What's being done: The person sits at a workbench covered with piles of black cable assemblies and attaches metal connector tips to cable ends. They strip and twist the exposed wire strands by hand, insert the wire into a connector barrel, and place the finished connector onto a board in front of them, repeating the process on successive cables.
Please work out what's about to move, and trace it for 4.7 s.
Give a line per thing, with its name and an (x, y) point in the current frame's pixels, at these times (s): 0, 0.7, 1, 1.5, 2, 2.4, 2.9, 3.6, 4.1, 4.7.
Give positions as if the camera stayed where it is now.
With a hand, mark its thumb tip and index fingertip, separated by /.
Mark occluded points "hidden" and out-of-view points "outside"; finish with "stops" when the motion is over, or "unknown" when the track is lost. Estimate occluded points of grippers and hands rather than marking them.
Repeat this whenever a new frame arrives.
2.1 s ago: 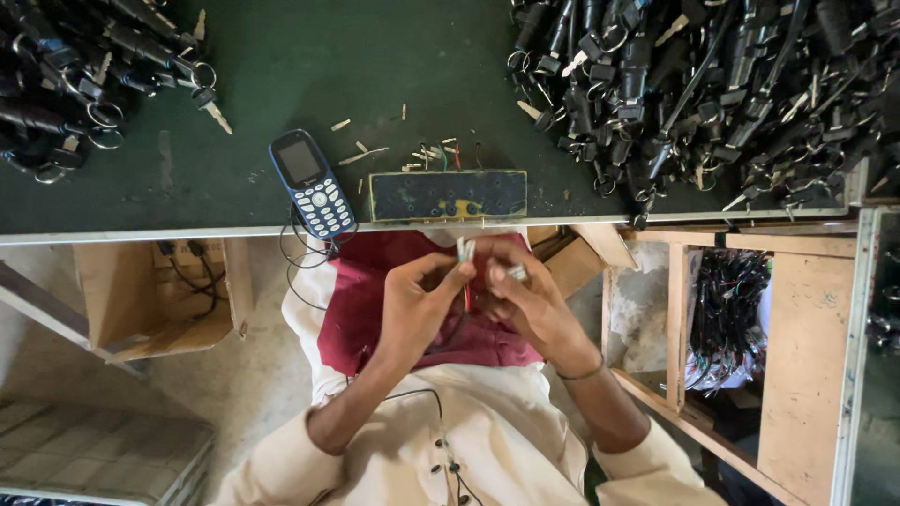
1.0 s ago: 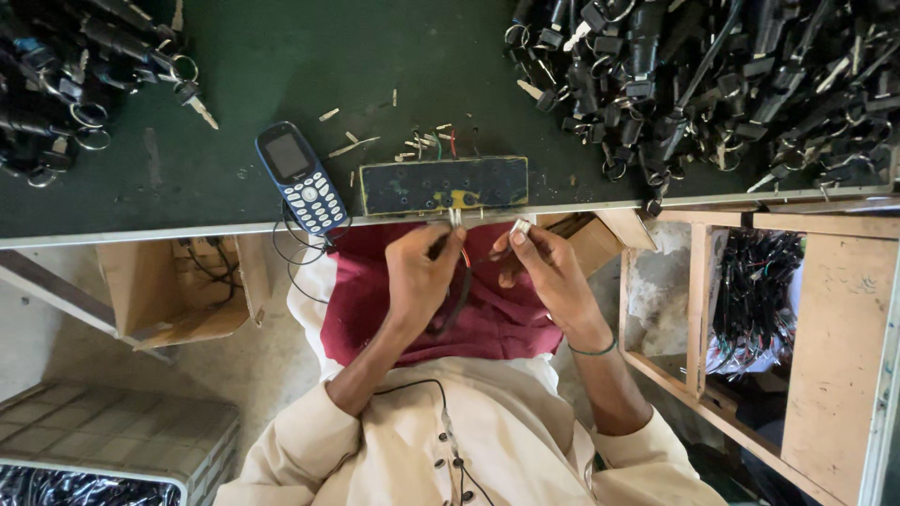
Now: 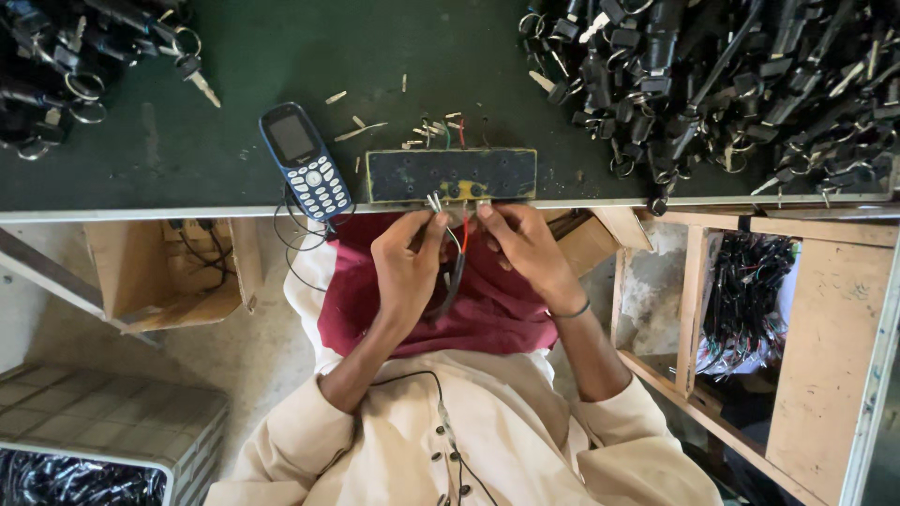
black ignition switch cable assembly: (454, 284) (455, 286) (443, 283) (452, 284) (449, 283) (464, 245) (451, 242) (426, 250) (420, 255) (421, 258)
black-headed keys on a ring: hidden hidden hidden hidden hidden hidden hidden (555, 282) (565, 273) (583, 256)
left hand: (441, 218)/(440, 221) (452, 225)/(445, 222) (439, 214)/(438, 208) (433, 224)/(429, 227) (430, 213)/(426, 218) (475, 242)/(491, 249) (464, 209)/(486, 212) (531, 313)/(542, 264) (528, 295)/(522, 263) (506, 303)/(501, 261)
right hand: (483, 207)/(473, 234) (464, 210)/(462, 221) (461, 215)/(461, 223) (458, 213)/(458, 217) (459, 215)/(462, 222) (486, 223)/(477, 234) (432, 268)/(420, 252) (544, 292)/(541, 266) (704, 249)/(692, 229) (579, 246)/(587, 239)

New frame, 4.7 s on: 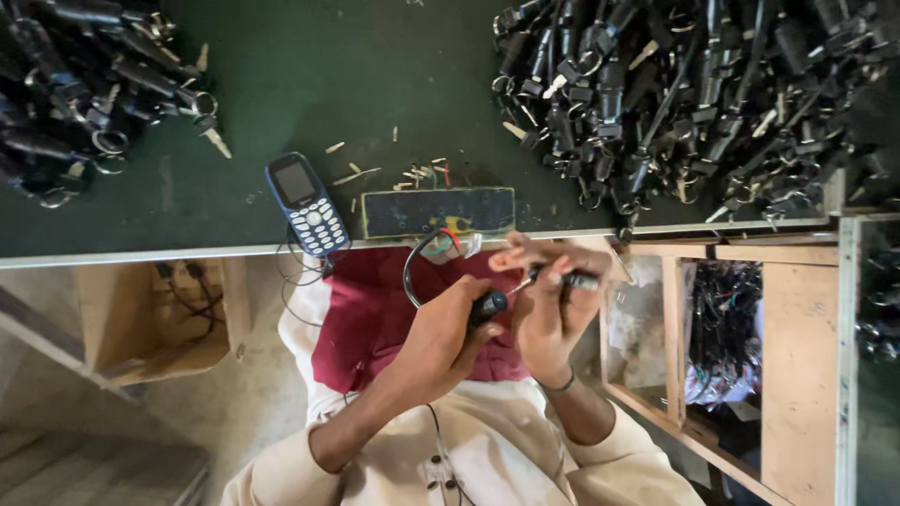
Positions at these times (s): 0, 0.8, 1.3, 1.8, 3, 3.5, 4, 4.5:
black ignition switch cable assembly: (413, 288) (409, 297) (422, 315) (72, 16) hidden hidden hidden hidden
black ignition switch cable assembly: hidden hidden hidden hidden (478, 252) (483, 297) (452, 286) (468, 291)
black-headed keys on a ring: (560, 277) (548, 306) (529, 305) hidden hidden hidden hidden hidden
left hand: (494, 328)/(487, 287) (493, 328)/(492, 284) (515, 356)/(528, 324) (179, 113)/(197, 63) (478, 248)/(503, 258) (473, 274)/(482, 316) (472, 278)/(491, 256) (482, 288)/(484, 288)
right hand: (555, 268)/(562, 262) (525, 304)/(525, 295) (529, 321)/(513, 258) (762, 237)/(757, 217) (526, 265)/(512, 257) (525, 251)/(518, 260) (523, 271)/(517, 258) (496, 266)/(484, 260)

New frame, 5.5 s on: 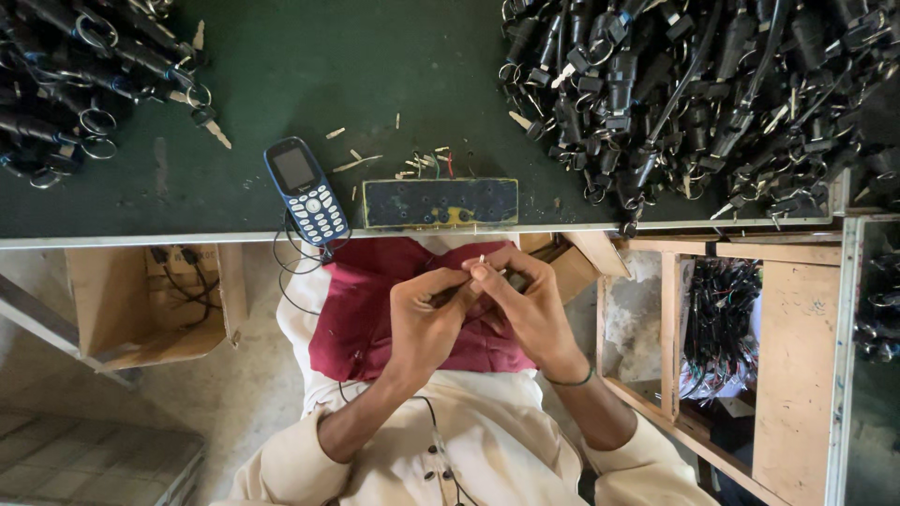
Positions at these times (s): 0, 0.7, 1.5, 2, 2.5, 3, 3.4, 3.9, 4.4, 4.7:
black ignition switch cable assembly: (461, 290) (457, 304) (448, 308) (447, 323) (442, 328) (450, 327) (451, 322) stops
left hand: (478, 281)/(477, 280) (473, 286)/(472, 288) (468, 297)/(467, 298) (458, 291)/(458, 287) (449, 274)/(452, 276) (457, 277)/(456, 278) (447, 253)/(440, 261) (448, 253)/(446, 261) (453, 249)/(447, 247) (451, 253)/(445, 248)
right hand: (481, 271)/(471, 273) (490, 265)/(477, 275) (471, 281)/(464, 290) (477, 266)/(472, 278) (466, 281)/(460, 271) (471, 260)/(465, 268) (492, 274)/(484, 251) (504, 263)/(489, 256) (471, 251)/(470, 269) (471, 251)/(467, 268)

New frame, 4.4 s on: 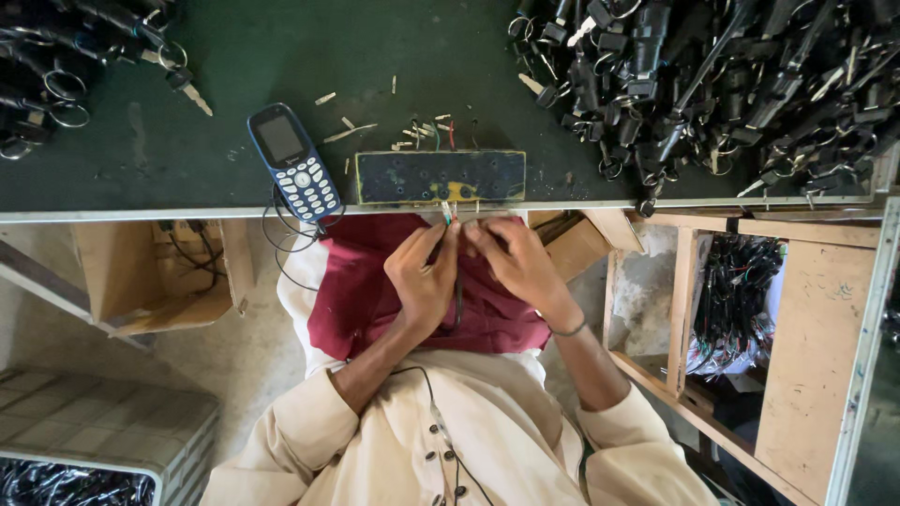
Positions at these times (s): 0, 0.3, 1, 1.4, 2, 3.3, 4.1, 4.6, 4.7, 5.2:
left hand: (455, 226)/(449, 223) (453, 230)/(447, 224) (451, 228)/(443, 228) (445, 229)/(441, 223) (439, 229)/(433, 231) (420, 229)/(418, 232) (426, 228)/(420, 236) (424, 228)/(422, 235) (423, 228)/(422, 235) (425, 219)/(424, 224)
right hand: (474, 228)/(474, 246) (475, 228)/(470, 245) (471, 220)/(464, 230) (461, 220)/(464, 232) (462, 218)/(450, 220) (442, 223)/(439, 214) (447, 219)/(442, 210) stops

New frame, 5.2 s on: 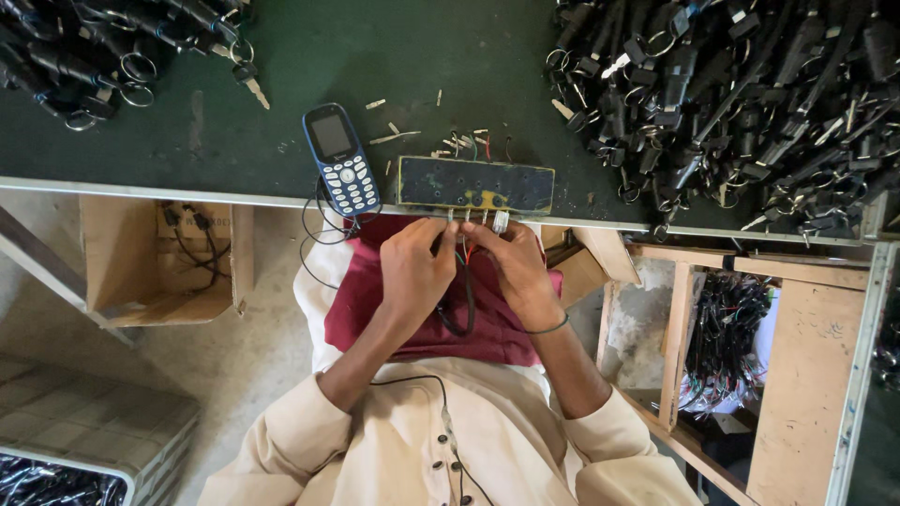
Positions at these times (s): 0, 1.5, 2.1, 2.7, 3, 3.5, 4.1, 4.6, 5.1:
black ignition switch cable assembly: (468, 306) (473, 314) (437, 291) (443, 290) (435, 288) (419, 285) (415, 289) (477, 241) outside
black-headed keys on a ring: hidden (589, 291) (576, 289) (570, 255) (591, 274) (540, 285) (552, 283) hidden hidden
left hand: (452, 226)/(449, 230) (450, 243)/(443, 255) (545, 323)/(526, 299) (542, 307)/(543, 270) (536, 308)/(543, 275) (513, 316)/(518, 276) (532, 308)/(531, 266) (542, 248)/(574, 214) (101, 23)/outside
right hand: (472, 228)/(467, 222) (570, 293)/(565, 278) (571, 299)/(568, 285) (599, 263)/(594, 230) (597, 276)/(572, 243) (557, 280)/(537, 247) (552, 270)/(568, 303) (796, 248)/(772, 239) (696, 214)/(670, 217)

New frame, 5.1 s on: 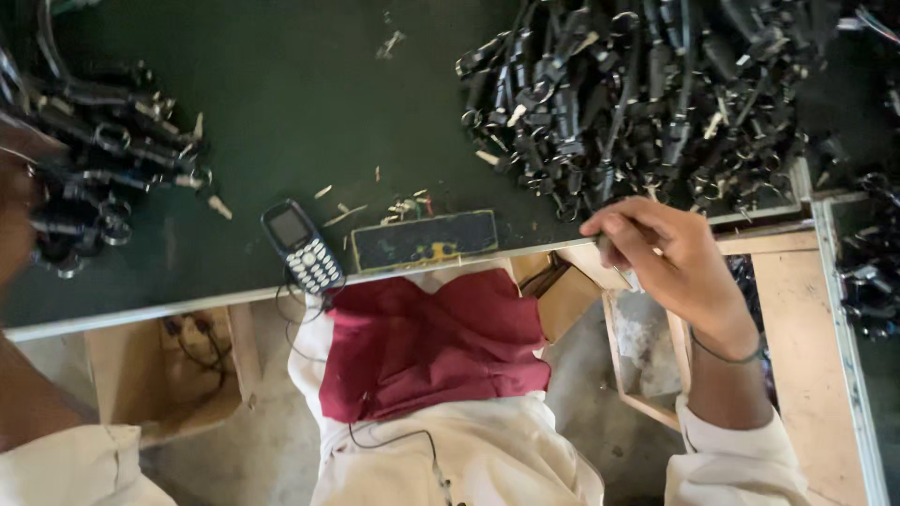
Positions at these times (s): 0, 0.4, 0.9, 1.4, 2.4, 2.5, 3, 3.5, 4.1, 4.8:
black ignition switch cable assembly: hidden (704, 34) (449, 262) (454, 340) (447, 330) (437, 313) (460, 364) (454, 371) (459, 377) (458, 357)
left hand: (79, 184)/(72, 155) (126, 247)/(119, 217) (442, 279)/(432, 228) (477, 295)/(481, 317) (464, 310)/(469, 338) (447, 296)/(455, 307) (467, 308)/(481, 312) (461, 315)/(467, 315) (469, 320)/(474, 323) (444, 283)/(447, 300)
right hand: (617, 222)/(600, 229) (698, 28)/(715, 20) (469, 312)/(463, 308) (471, 282)/(460, 261) (480, 280)/(459, 292) (487, 288)/(469, 292) (471, 287)/(458, 288) (464, 301)/(468, 306) (465, 303)/(462, 310) (493, 292)/(475, 286)

